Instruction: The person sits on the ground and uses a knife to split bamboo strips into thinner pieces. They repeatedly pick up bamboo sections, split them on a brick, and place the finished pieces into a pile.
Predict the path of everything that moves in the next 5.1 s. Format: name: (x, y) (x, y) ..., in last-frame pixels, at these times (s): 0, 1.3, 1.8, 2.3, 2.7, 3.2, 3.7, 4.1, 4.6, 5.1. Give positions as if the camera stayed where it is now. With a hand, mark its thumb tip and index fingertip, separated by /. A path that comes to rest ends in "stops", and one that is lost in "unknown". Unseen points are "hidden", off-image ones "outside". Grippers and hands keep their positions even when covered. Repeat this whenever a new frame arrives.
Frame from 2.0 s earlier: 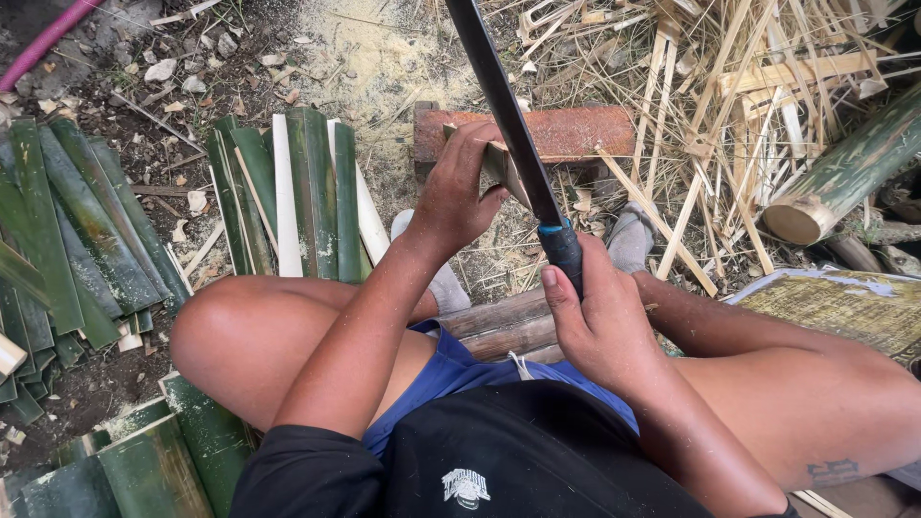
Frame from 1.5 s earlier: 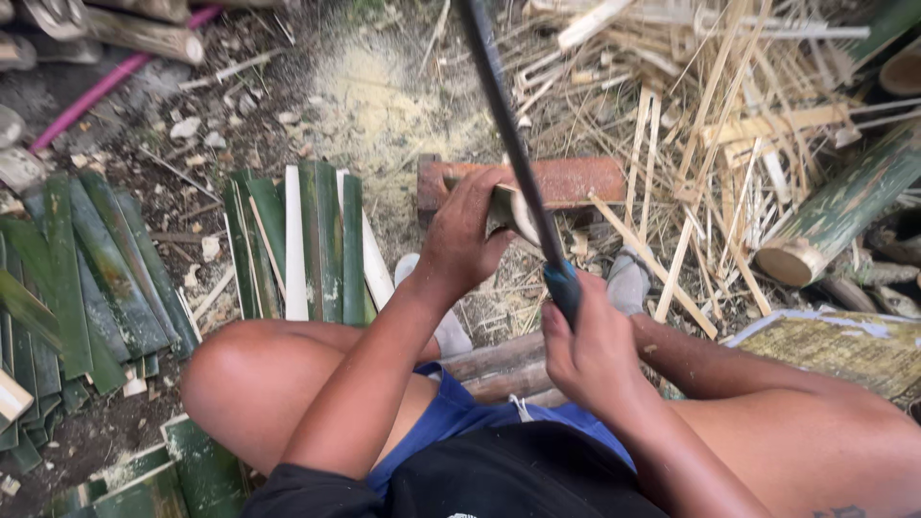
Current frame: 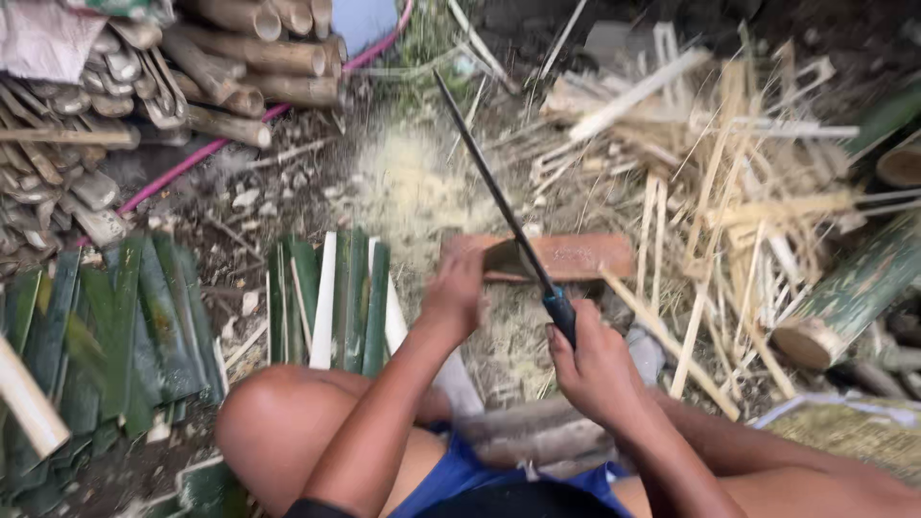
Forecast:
long knife with black and blue handle: (511, 223) (471, 240) (470, 264) (464, 240) (413, 232) (463, 235) (468, 250) (561, 181) (557, 180) (514, 197)
green bamboo slat with pale inside: (502, 259) (455, 236) (463, 244) (428, 230) (447, 190) (441, 207) (440, 198) (476, 197) (475, 190) (489, 206)
pale forked bamboo offcut: hidden (481, 209) hidden hidden hidden (538, 208) (590, 230) (585, 152) (589, 149) (586, 161)
left hand: (502, 294)/(501, 244) (437, 198)/(450, 162) (450, 219)/(413, 176) (413, 200)/(386, 159) (412, 185)/(386, 141) (397, 189)/(406, 182) (410, 165)/(418, 163) (445, 141)/(455, 139) (438, 139)/(447, 137) (453, 131)/(464, 137)
right hand: (558, 339)/(570, 320) (486, 285)/(503, 283) (471, 287)/(483, 279) (467, 279)/(481, 277) (449, 287)/(462, 284) (469, 293)/(477, 296) (488, 292)/(478, 306) (521, 256)/(522, 249) (525, 255)/(522, 249) (507, 267)/(510, 269)

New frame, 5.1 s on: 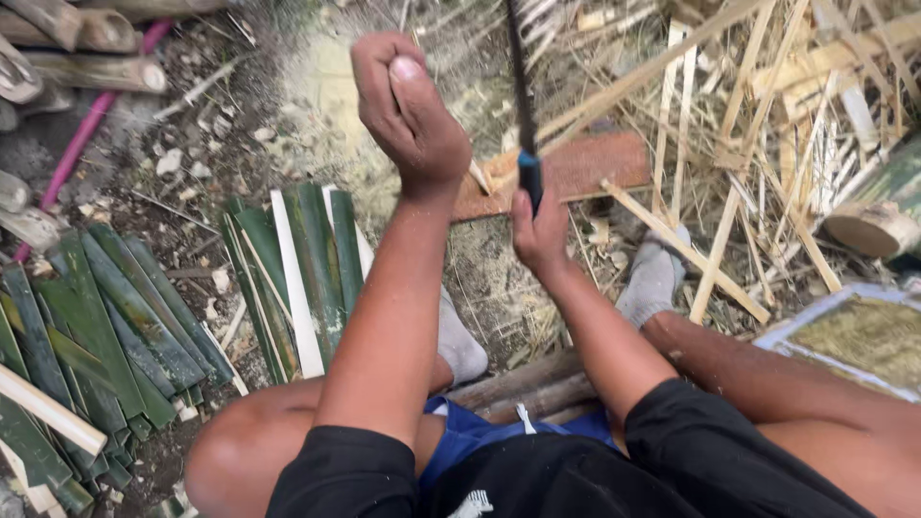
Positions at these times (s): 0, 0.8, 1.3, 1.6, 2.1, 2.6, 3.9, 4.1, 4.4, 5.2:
long knife with black and blue handle: (522, 101) (478, 224) (483, 205) (387, 182) (469, 203) (459, 199) (559, 207) (560, 208) (595, 211) (491, 213)
green bamboo slat with pale inside: (472, 168) (356, 213) (349, 216) (343, 208) (329, 240) (338, 236) (460, 276) (479, 228) (383, 161) (346, 251)
pale forked bamboo offcut: (619, 89) (600, 252) (600, 252) (600, 252) (600, 252) (600, 252) (600, 252) (600, 252) (681, 261) (585, 309)
left hand: (394, 60)/(417, 60) (229, 184)/(263, 181) (213, 187)/(255, 187) (214, 153)/(257, 177) (225, 185)/(245, 149) (271, 206)/(259, 180) (482, 237)/(499, 219) (471, 213)/(471, 179) (424, 179)/(432, 150) (234, 228)/(259, 211)
right hand: (521, 202)/(526, 199) (498, 279)/(511, 274) (493, 265)/(512, 265) (454, 312)/(469, 289) (495, 280)/(512, 276) (486, 283)/(502, 282) (569, 270)/(585, 271) (574, 279)/(586, 286) (592, 269)/(607, 271) (506, 275)/(525, 275)

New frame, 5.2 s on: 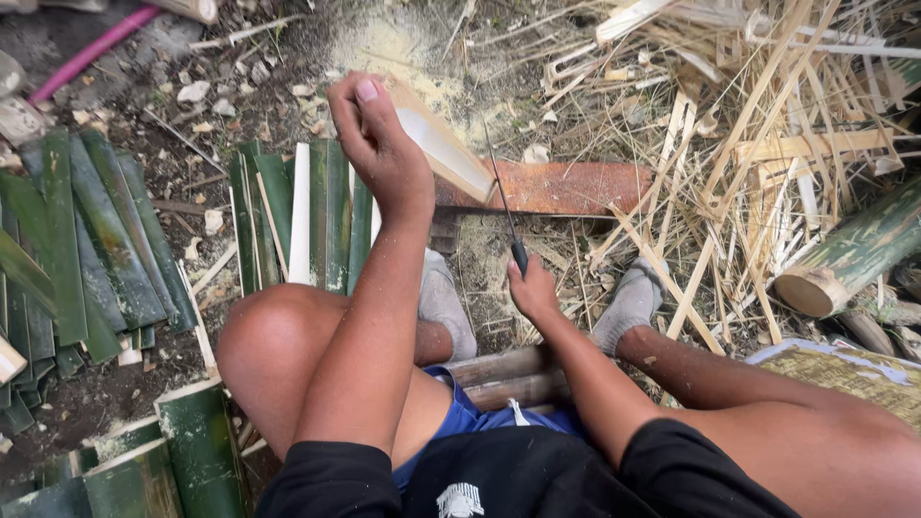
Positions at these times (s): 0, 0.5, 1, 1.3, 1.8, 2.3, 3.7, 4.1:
long knife with black and blue handle: (502, 199) (493, 167) (518, 218) (493, 165) (510, 201) (508, 196) (317, 197) (331, 210)
green bamboo slat with pale inside: (436, 144) (448, 132) (461, 145) (469, 141) (467, 144) (463, 136) (222, 297) hidden
left hand: (361, 91)/(378, 89) (378, 72)/(398, 77) (402, 66)/(425, 72) (456, 87)/(439, 59) (452, 80)/(425, 77) (450, 73)/(414, 85) (244, 314)/(207, 298) outside
right hand: (504, 254)/(517, 261) (506, 258)/(515, 260) (523, 273)/(536, 281) (507, 260)/(516, 265) (515, 260)/(527, 267) (507, 256)/(518, 264) (407, 276)/(403, 257) (414, 286)/(414, 268)

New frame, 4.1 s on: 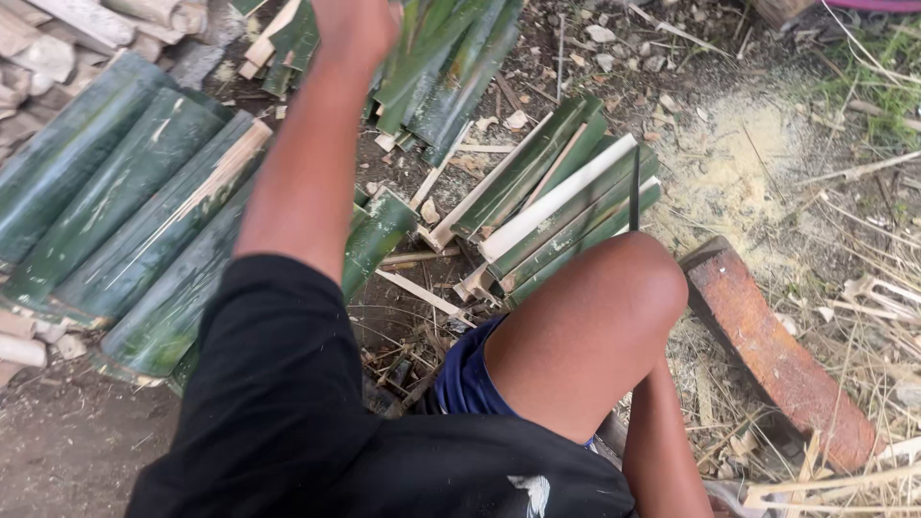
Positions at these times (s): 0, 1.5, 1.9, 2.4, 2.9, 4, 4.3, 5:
long knife with black and blue handle: (635, 187) (832, 364) (903, 429) (910, 440) outside outside outside outside
green bamboo slat with pale inside: hidden (882, 282) (838, 411) (849, 422) (872, 448) (903, 465) (911, 420) outside
left hand: (408, 33)/(395, 18) (889, 300)/outside (800, 422)/(894, 395) (814, 440)/(912, 415) (842, 457)/outside (856, 464)/outside outside outside
right hand: (617, 295)/(626, 284) (751, 413)/(764, 419) (782, 516)/(839, 517) outside outside outside outside/(889, 517) outside

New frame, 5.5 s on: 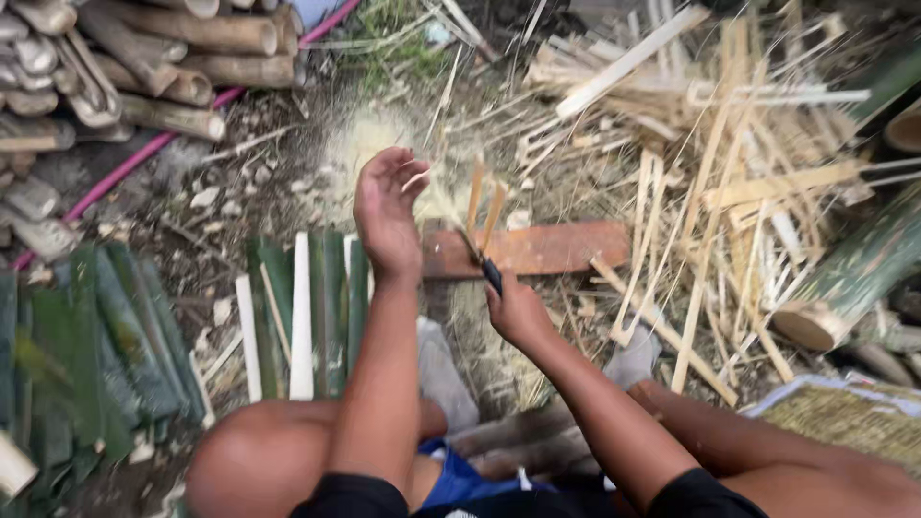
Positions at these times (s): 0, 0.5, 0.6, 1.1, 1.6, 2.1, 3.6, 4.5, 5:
long knife with black and blue handle: (475, 250) (456, 244) (449, 241) (456, 251) (454, 236) (453, 232) (501, 193) (474, 284) (407, 231)
green bamboo slat with pale inside: (453, 230) (431, 263) (446, 257) (422, 252) (403, 207) (424, 193) (434, 199) (401, 225) (409, 240)
pale forked bamboo offcut: (485, 204) (517, 229) (514, 227) (502, 215) (568, 186) (555, 195) (506, 173) (565, 198) (565, 198)
left hand: (385, 198)/(400, 164) (388, 233)/(404, 209) (397, 240)/(401, 204) (375, 214)/(374, 178) (344, 190)/(363, 179) (370, 160)/(383, 135) (432, 177)/(429, 183) (326, 172)/(336, 158) (329, 204)/(346, 196)
right hand: (489, 291)/(503, 280) (460, 314)/(470, 313) (454, 322)/(470, 312) (461, 310)/(471, 313) (458, 301)/(468, 301) (453, 289)/(461, 293) (492, 281)/(491, 273) (489, 335)/(502, 329) (448, 337)/(460, 315)

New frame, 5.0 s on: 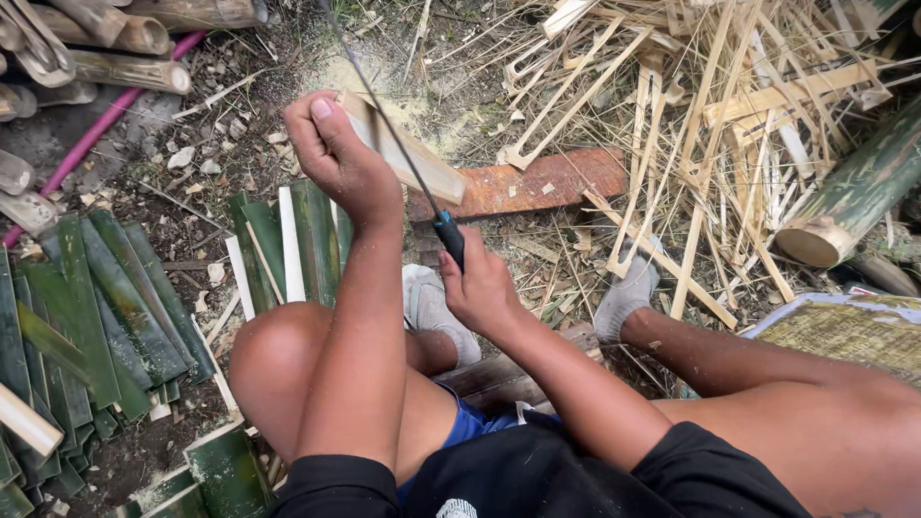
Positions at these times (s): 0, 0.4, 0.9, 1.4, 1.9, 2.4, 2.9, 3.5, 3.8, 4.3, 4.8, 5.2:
long knife with black and blue handle: (404, 151) (482, 205) (445, 142) (468, 171) (453, 160) (493, 218) (452, 154) (575, 200) (668, 197) (646, 187) (479, 170) (498, 190)
green bamboo slat with pale inside: (403, 151) (405, 146) (421, 143) (413, 139) (419, 153) (421, 159) (407, 144) (444, 160) (497, 207) (455, 129) (439, 168) (407, 172)
pale forked bamboo offcut: (573, 94) (573, 94) (573, 94) (573, 94) (573, 94) (573, 94) (573, 94) (573, 94) (573, 94) (688, 118) (673, 139) (673, 139)
left hand: (317, 112)/(334, 104) (322, 102)/(343, 99) (356, 74)/(363, 106) (354, 71)/(374, 90) (396, 96)/(377, 79) (386, 93)/(364, 96) (365, 76)/(332, 99) (406, 163)/(430, 167) (484, 168)/(501, 152) (451, 106)/(461, 99) (362, 115)/(383, 117) (318, 133)/(340, 133)
right hand: (452, 258)/(464, 237) (498, 268)/(511, 261) (480, 256)/(492, 242) (495, 264)/(507, 259) (483, 256)/(495, 250) (502, 266)/(517, 266) (470, 243)/(486, 237) (570, 252)/(581, 261) (627, 242)/(631, 248) (618, 233)/(618, 242) (511, 260)/(515, 261) (516, 254)/(525, 260)

